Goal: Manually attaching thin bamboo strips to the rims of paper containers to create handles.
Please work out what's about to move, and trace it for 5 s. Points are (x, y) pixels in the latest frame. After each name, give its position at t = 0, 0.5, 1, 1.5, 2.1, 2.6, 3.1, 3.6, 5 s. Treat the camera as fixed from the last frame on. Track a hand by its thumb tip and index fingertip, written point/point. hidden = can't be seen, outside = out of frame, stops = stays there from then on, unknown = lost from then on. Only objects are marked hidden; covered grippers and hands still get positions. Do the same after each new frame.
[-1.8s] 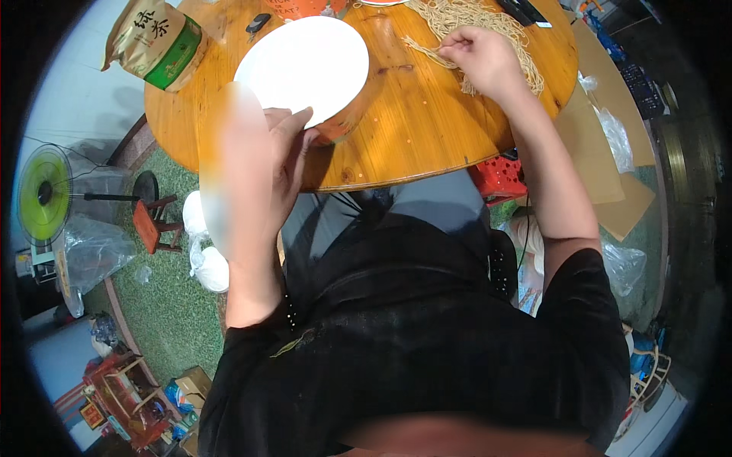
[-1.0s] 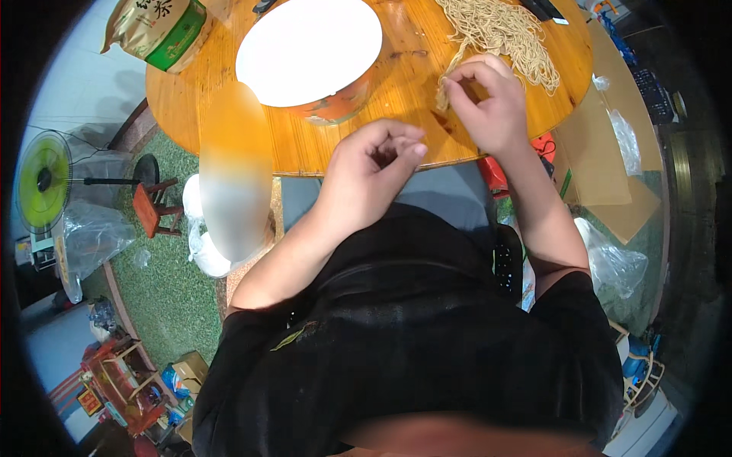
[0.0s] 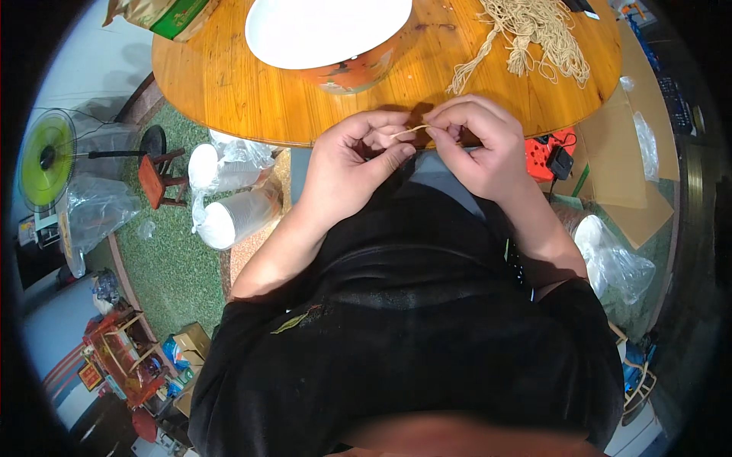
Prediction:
orange paper bucket with white inside: (332, 32) (332, 32) (332, 32) (318, 31) (330, 43) (339, 45) (345, 42) stops
thin beige handle strand: (412, 129) (392, 135) (370, 143) (339, 174) (373, 83) (368, 79) (370, 80) (378, 108) (371, 83)
left hand: (404, 138)/(408, 117) (383, 148)/(379, 143) (375, 153)/(359, 143) (327, 89)/(335, 58) (330, 75)/(350, 52) (343, 69)/(362, 62) (350, 68)/(360, 60) (356, 110)/(384, 86) (344, 61)/(360, 53)
right hand: (433, 132)/(439, 124) (411, 158)/(411, 131) (379, 150)/(382, 142) (358, 178)/(354, 174) (382, 91)/(381, 94) (377, 88)/(377, 90) (379, 90)/(377, 93) (379, 118)/(379, 120) (378, 91)/(386, 91)

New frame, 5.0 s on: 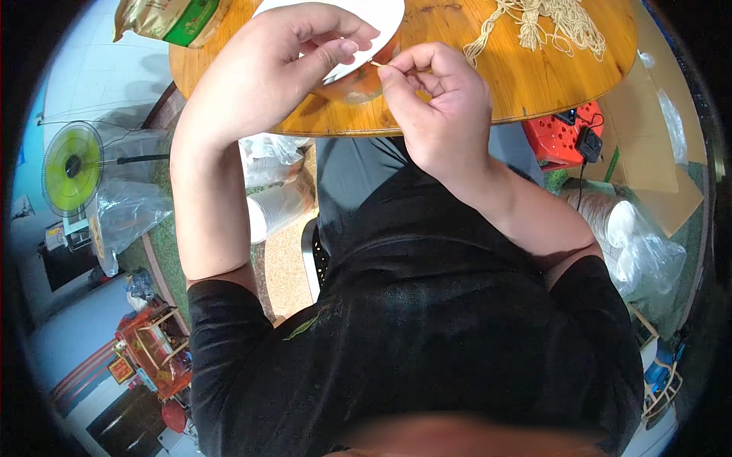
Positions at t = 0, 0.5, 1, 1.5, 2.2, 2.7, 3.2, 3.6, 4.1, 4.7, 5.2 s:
orange paper bucket with white inside: (349, 29) (355, 28) (352, 25) (328, 16) (332, 17) (329, 28) (331, 19) (334, 12) (352, 18) (349, 14) (344, 20)
thin beige handle strand: (376, 64) (371, 64) (373, 65) (372, 61) (379, 76) (379, 65) (387, 62) (390, 60) (401, 50) (386, 50) (383, 60)
left hand: (345, 45)/(362, 37) (352, 52)/(365, 48) (355, 54)/(359, 57) (363, 48)/(365, 37) (363, 66)/(376, 31) (368, 68)/(365, 33) (374, 71)/(371, 55) (382, 60)/(380, 48) (379, 64)/(375, 59) (373, 58)/(373, 55) (368, 59)/(369, 48)
right hand: (385, 72)/(392, 71) (373, 76)/(385, 74) (369, 79)/(378, 75) (369, 84)/(373, 77) (399, 86)/(408, 77) (409, 49)/(412, 38) (404, 28)/(414, 26) (396, 36)/(395, 31) (422, 69)/(435, 63) (388, 74)/(396, 66) (396, 64)/(395, 69)

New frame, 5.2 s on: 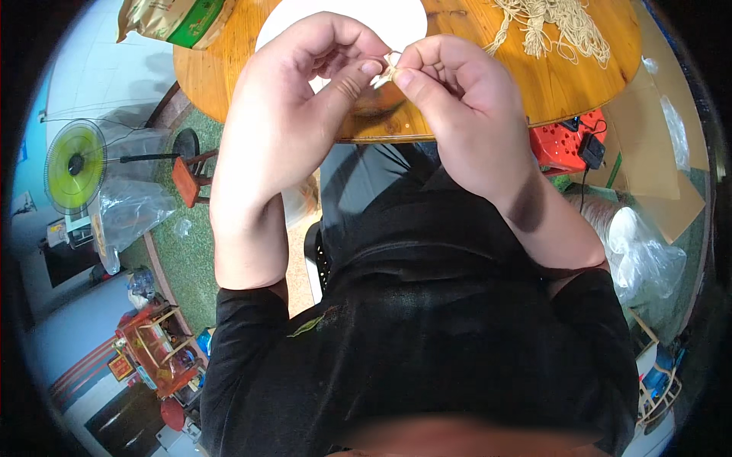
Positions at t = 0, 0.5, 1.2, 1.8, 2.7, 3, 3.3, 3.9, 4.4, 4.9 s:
orange paper bucket with white inside: (349, 29) (336, 29) (336, 35) (337, 48) (341, 28) (338, 24) (340, 22) (337, 25) (335, 21) (349, 28)
thin beige handle strand: (388, 70) (392, 65) (385, 62) (385, 69) (385, 71) (394, 59) (405, 51) (404, 50) (412, 44) (409, 48)
left hand: (372, 69)/(373, 58) (377, 75)/(382, 67) (354, 92)/(357, 83) (365, 97)/(360, 77) (378, 62)/(381, 58) (374, 62)/(377, 48) (364, 74)/(369, 51) (376, 72)/(384, 60) (381, 75)/(384, 64) (371, 58)/(371, 42)
right hand: (400, 74)/(399, 79) (399, 76)/(389, 74) (420, 52)/(421, 40) (394, 50)/(408, 49) (387, 94)/(396, 86) (390, 79)/(391, 80) (393, 76)/(388, 77) (394, 72)/(386, 71) (398, 62)/(384, 64) (399, 65)/(399, 62)

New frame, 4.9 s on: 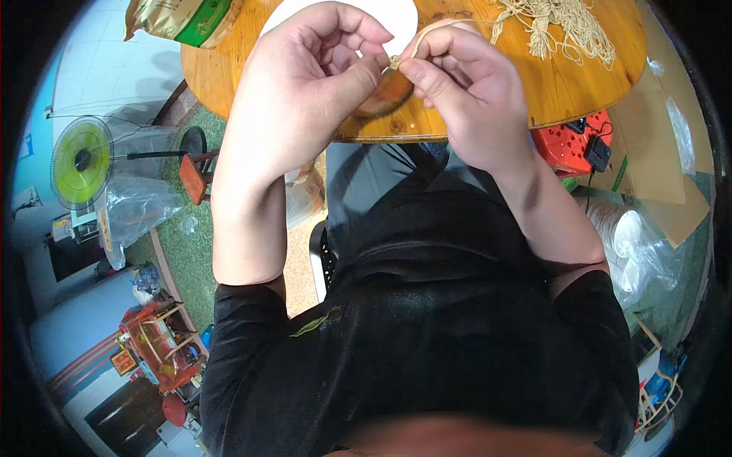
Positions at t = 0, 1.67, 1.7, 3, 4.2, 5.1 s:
orange paper bucket with white inside: (355, 29) (369, 36) (368, 36) (340, 42) (301, 40) (314, 30)
thin beige handle strand: (414, 48) (431, 90) (431, 87) (398, 104) outside (404, 30)
left hand: (376, 59)/(377, 42) (391, 66)/(384, 65) (388, 65)/(383, 61) (346, 108)/(341, 108) (291, 99)/(298, 76) (329, 69)/(329, 51)
right hand: (404, 65)/(404, 62) (448, 117)/(454, 111) (450, 112)/(455, 106) (446, 122)/(446, 104) outside/(607, 24) (405, 41)/(365, 51)

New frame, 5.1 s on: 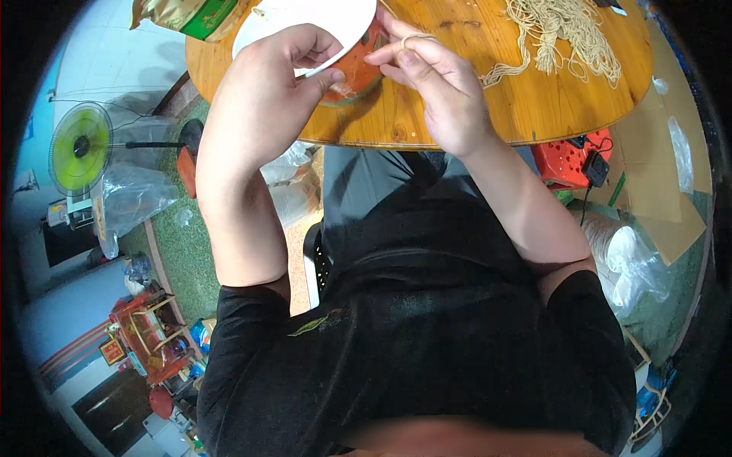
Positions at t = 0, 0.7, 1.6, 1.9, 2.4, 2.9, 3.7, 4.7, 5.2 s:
orange paper bucket with white inside: (320, 32) (326, 33) (323, 27) (329, 29) (323, 43) (323, 43) (323, 43) (351, 51) (352, 50)
thin beige handle strand: (412, 38) (412, 60) (419, 45) (427, 43) (467, 63) (444, 75) (422, 87) (370, 61) (367, 62)
left hand: (333, 74)/(335, 55) (354, 80)/(347, 60) (378, 71)/(358, 52) (379, 89)/(358, 50) (432, 131)/(427, 96) (431, 120)/(424, 116) (395, 138)/(389, 132) (353, 52)/(361, 53) (350, 56)/(362, 55)
right hand: (412, 50)/(371, 57) (392, 83)/(382, 89) (439, 59)/(396, 55) (448, 53)/(404, 49) (480, 61)/(420, 37) (455, 96)/(421, 71) (413, 128)/(414, 126) (373, 72)/(388, 68) (365, 73)/(382, 73)

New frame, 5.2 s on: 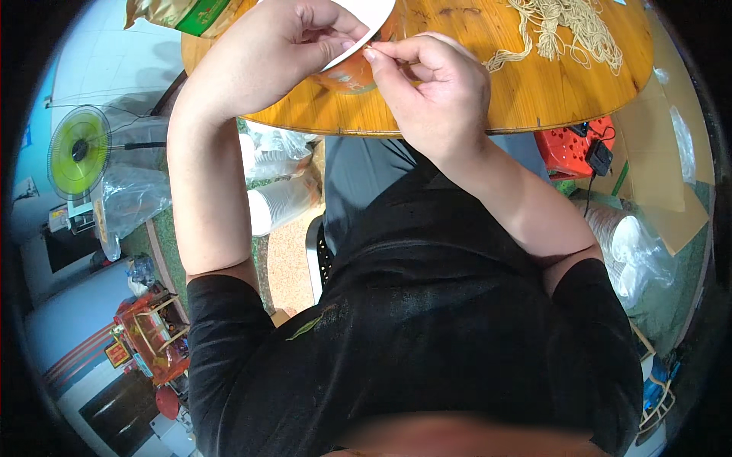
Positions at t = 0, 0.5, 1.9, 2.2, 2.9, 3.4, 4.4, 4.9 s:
orange paper bucket with white inside: (355, 34) (347, 39) (322, 14) (337, 11) (341, 7) (347, 1) (367, 8) (374, 10)
thin beige handle strand: (369, 46) (385, 38) (387, 38) (385, 39) (397, 32) (415, 37) (433, 52) (433, 47)
left hand: (352, 40)/(364, 40) (359, 39)/(356, 48) (365, 45)/(360, 39) (365, 39)/(359, 33) (400, 44)/(389, 13) (401, 38)/(397, 23) (410, 58)/(405, 54) (414, 47)/(409, 46)
right hand: (369, 57)/(386, 57) (385, 48)/(396, 37) (387, 7)/(391, 16) (392, 24)/(400, 34) (408, 28)/(402, 38) (423, 25)/(409, 25) (461, 30)/(460, 23) (443, 72)/(454, 48)

